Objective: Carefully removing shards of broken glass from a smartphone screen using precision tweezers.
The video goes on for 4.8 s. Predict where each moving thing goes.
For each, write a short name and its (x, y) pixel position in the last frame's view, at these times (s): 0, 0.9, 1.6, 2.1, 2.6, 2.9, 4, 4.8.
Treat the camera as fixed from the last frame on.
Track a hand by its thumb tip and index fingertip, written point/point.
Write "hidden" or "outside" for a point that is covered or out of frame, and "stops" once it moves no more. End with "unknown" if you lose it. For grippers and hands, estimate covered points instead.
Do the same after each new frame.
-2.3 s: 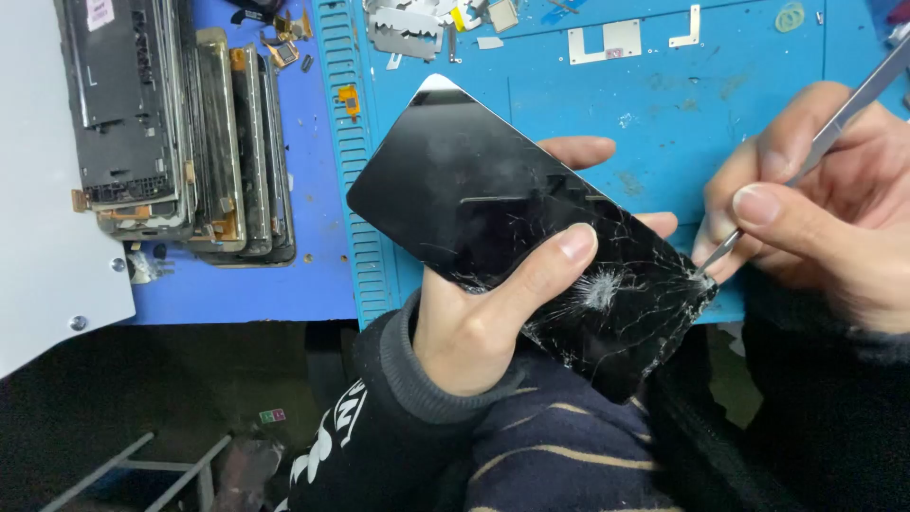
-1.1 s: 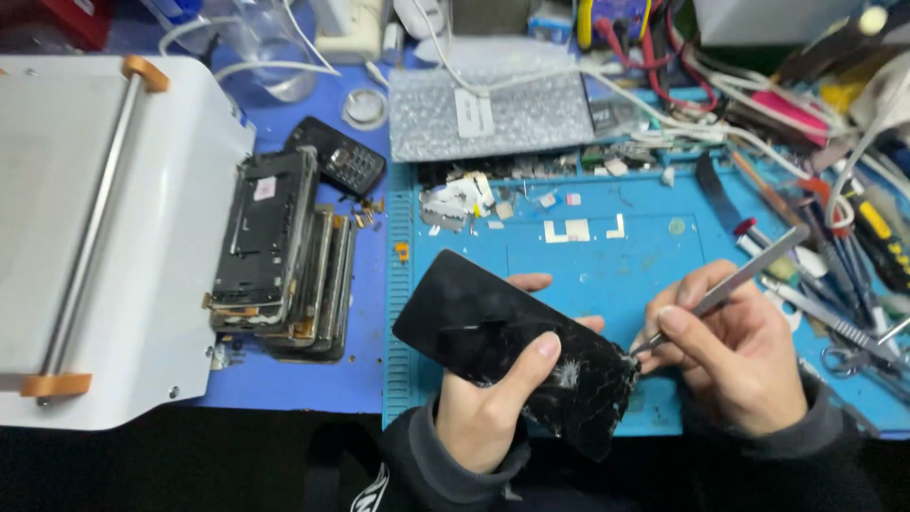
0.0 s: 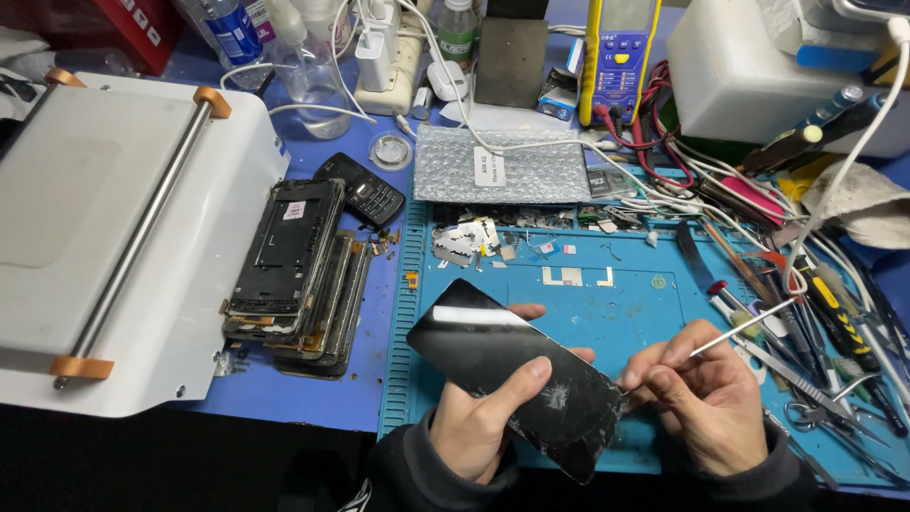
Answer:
cracked black smartphone screen: (515, 375) (512, 365) (517, 358) (515, 355) (513, 354) (515, 354) (518, 352) (511, 340)
slim metal scalpel-like tool: (707, 346) (711, 335) (725, 337) (730, 344) (724, 343) (722, 341) (705, 334) (713, 332)
left hand: (544, 363)/(537, 309) (553, 362)/(525, 283) (554, 384)/(521, 290) (557, 370)/(527, 288) (565, 388)/(537, 303) (570, 389)/(553, 316) (567, 388)/(553, 302) (563, 369)/(533, 292)
right hand: (655, 369)/(668, 359) (641, 359)/(657, 345) (648, 354)/(668, 339) (648, 359)/(667, 343) (645, 357)/(661, 343) (641, 360)/(658, 346) (642, 362)/(656, 349) (659, 335)/(669, 325)

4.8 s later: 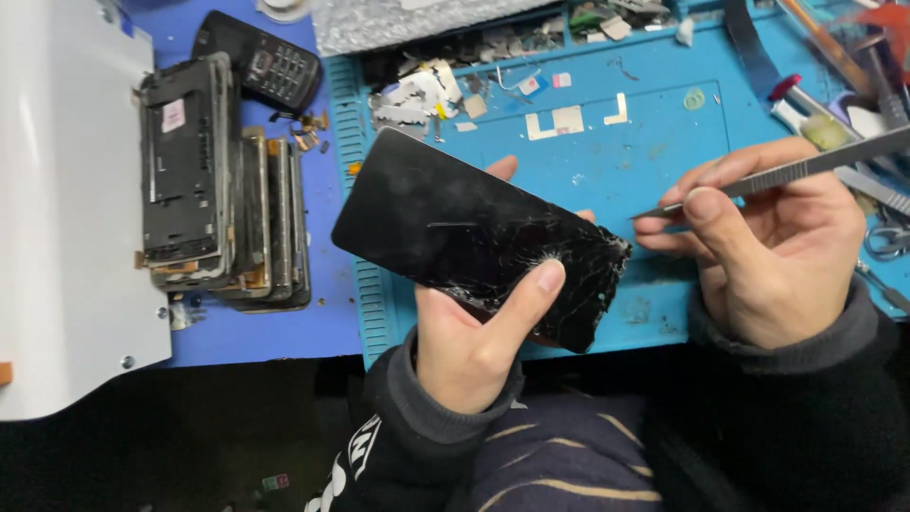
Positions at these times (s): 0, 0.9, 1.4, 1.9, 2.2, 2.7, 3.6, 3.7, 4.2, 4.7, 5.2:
cracked black smartphone screen: (483, 238) (492, 242) (489, 258) (488, 248) (485, 241) (480, 232) (482, 228) (485, 225) (487, 225) (488, 228) (509, 225)
slim metal scalpel-like tool: (782, 174) (766, 170) (763, 196) (775, 198) (777, 196) (783, 198) (761, 191) (756, 190) (743, 199) (732, 204) (731, 200)
left hand: (555, 267)/(508, 162) (564, 276)/(516, 156) (546, 286)/(511, 176) (546, 286)/(548, 200) (545, 270)/(527, 198) (547, 285)/(507, 171) (558, 282)/(558, 231) (559, 283)/(561, 230) (560, 283)/(511, 187) (558, 286)/(524, 194) (557, 284)/(545, 229)
right hand: (696, 190)/(712, 173) (677, 216)/(696, 195) (679, 229)/(704, 206) (675, 236)/(707, 209) (678, 226)/(704, 202) (680, 220)/(700, 198) (676, 213)/(703, 198) (670, 211)/(698, 195) (674, 210)/(705, 192) (666, 215)/(699, 193) (669, 235)/(689, 223)

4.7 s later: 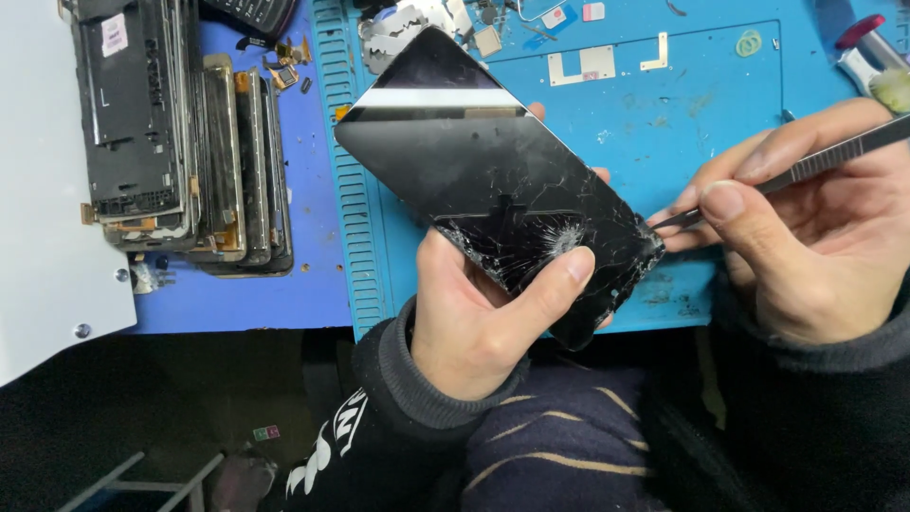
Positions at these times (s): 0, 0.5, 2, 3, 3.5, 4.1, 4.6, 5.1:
cracked black smartphone screen: (499, 183) (527, 182) (474, 185) (464, 183) (469, 175) (493, 174) (519, 164) (524, 154)
slim metal scalpel-like tool: (810, 166) (800, 160) (859, 280) (689, 320) (703, 334) (828, 205) (824, 164) (834, 151)
left hand: (582, 261)/(546, 141) (582, 258)/(571, 188) (543, 227)/(516, 150) (533, 229)/(535, 160) (535, 225)/(528, 153) (565, 228)/(544, 139) (585, 232)/(564, 149) (591, 234)/(563, 157)
right hand: (719, 177)/(767, 150) (714, 200)/(739, 186) (719, 224)/(752, 185) (638, 388)/(660, 290) (700, 328)/(700, 298) (857, 146)/(799, 185) (822, 173)/(820, 176) (753, 157)/(796, 155)

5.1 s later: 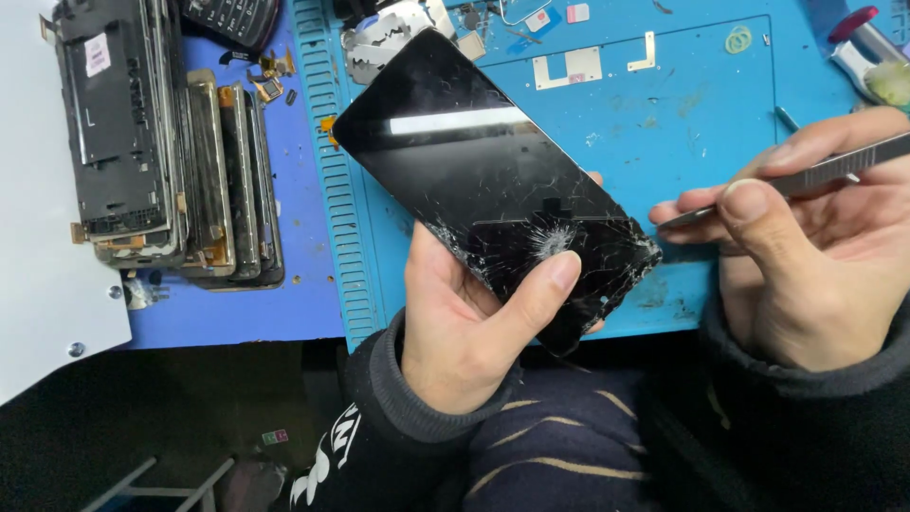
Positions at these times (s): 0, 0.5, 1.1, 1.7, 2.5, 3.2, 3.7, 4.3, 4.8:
cracked black smartphone screen: (496, 185) (479, 173) (521, 212) (546, 235) (455, 192) (463, 159) (475, 160) (469, 185) (486, 201)
slim metal scalpel-like tool: (818, 175) (808, 177) (753, 162) (719, 178) (897, 238) (711, 396) (728, 390) outside (851, 175)
left hand: (567, 266)/(537, 187) (569, 267)/(546, 193) (560, 271)/(535, 174) (564, 286)/(548, 197) (519, 239)/(472, 155) (531, 214)/(481, 150) (539, 223)/(493, 144) (530, 234)/(490, 157) (544, 246)/(496, 167)
right hand: (735, 181)/(779, 178) (725, 181)/(777, 172) (690, 215)/(695, 192) (684, 219)/(680, 209) (705, 244)/(749, 229) (646, 318)/(662, 296) (640, 355)/(676, 298) (846, 339)/(761, 305) (738, 159)/(732, 129)

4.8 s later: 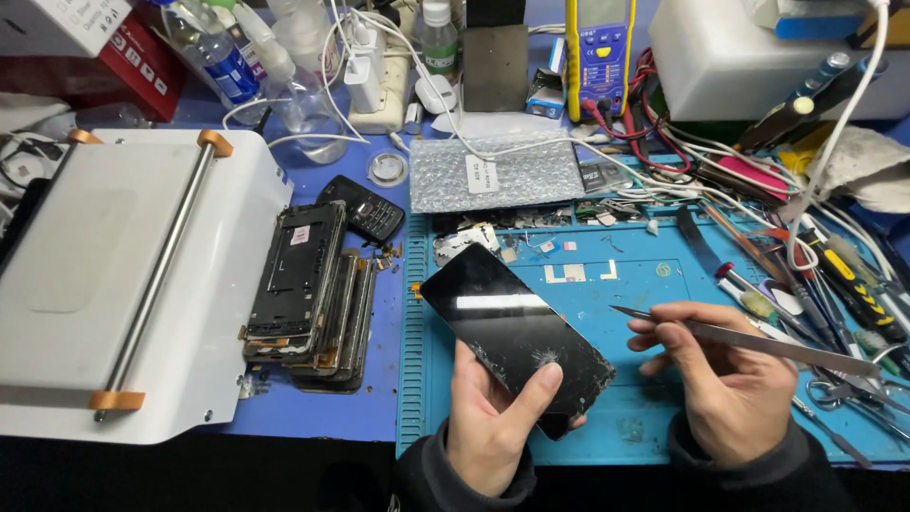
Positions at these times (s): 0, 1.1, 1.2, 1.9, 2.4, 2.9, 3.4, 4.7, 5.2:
cracked black smartphone screen: (518, 337) (518, 331) (522, 333) (521, 320) (507, 320) (504, 318) (498, 340) (518, 331) (526, 340)
slim metal scalpel-like tool: (742, 340) (733, 326) (716, 327) (712, 328) (721, 336) (704, 333) (711, 332) (713, 308) (707, 315)
left hand: (554, 367)/(524, 318) (552, 372)/(524, 314) (555, 376)/(528, 314) (563, 377)/(525, 316) (555, 369)/(517, 318) (559, 378)/(506, 317) (570, 393)/(567, 389) (585, 382)/(585, 369) (583, 395)/(590, 374)
right hand: (674, 326)/(669, 308) (713, 316)/(711, 313) (697, 318)/(692, 320) (703, 334)/(712, 326) (702, 350)/(715, 343) (676, 327)/(689, 318) (679, 328)/(696, 322) (676, 312)/(676, 307) (676, 321)/(677, 313)

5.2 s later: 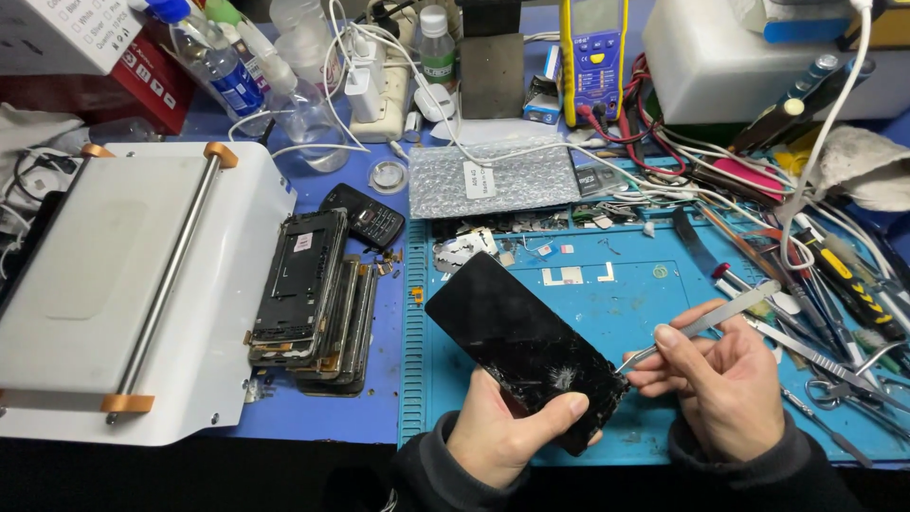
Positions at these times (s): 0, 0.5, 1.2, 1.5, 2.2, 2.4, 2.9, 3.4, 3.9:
cracked black smartphone screen: (526, 351) (529, 347) (523, 341) (525, 344) (527, 348) (522, 342) (505, 330) (498, 327) (505, 330)
left hand: (581, 402)/(586, 382) (581, 400)/(591, 381) (574, 387)/(585, 369) (576, 389)/(589, 370) (577, 392)/(593, 374) (570, 389)/(580, 366) (558, 385)/(563, 359) (562, 379)/(558, 372) (564, 387)/(566, 368)
right hand: (669, 332)/(670, 325) (670, 330)/(671, 323) (675, 327)/(681, 314) (680, 332)/(683, 320) (678, 336)/(681, 327) (672, 335)/(678, 322) (660, 325)/(679, 317) stops

